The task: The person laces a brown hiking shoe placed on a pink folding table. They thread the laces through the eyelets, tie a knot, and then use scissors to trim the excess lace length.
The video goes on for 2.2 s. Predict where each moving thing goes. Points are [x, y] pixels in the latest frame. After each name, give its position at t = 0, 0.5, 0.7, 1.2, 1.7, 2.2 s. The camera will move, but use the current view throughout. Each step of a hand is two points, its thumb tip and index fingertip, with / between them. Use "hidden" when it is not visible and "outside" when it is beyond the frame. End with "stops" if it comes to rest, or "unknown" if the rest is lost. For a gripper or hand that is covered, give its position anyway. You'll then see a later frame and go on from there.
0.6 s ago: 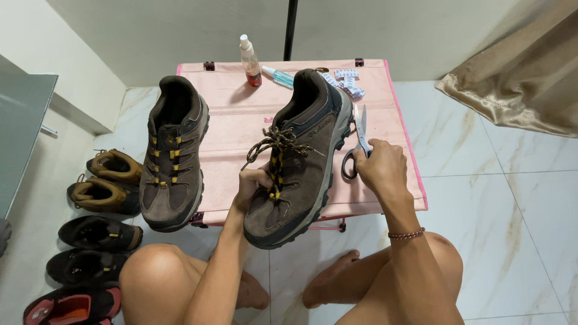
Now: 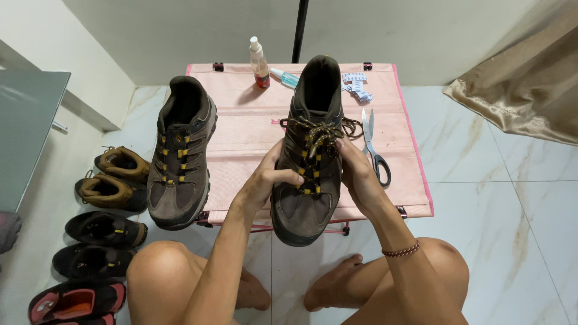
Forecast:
brown hiking shoe with tied laces: [312, 153] [326, 141] [329, 140] [330, 142] [313, 141] [307, 148]
left hand: [306, 188]/[311, 148] [320, 170]/[300, 127] [321, 173]/[303, 128] [318, 158]/[292, 122] [317, 170]/[290, 122] [320, 165]/[282, 128]
right hand: [339, 146]/[330, 126] [320, 150]/[326, 137] [328, 139]/[322, 145] [340, 143]/[318, 145] [327, 179]/[320, 140] [327, 183]/[309, 145]

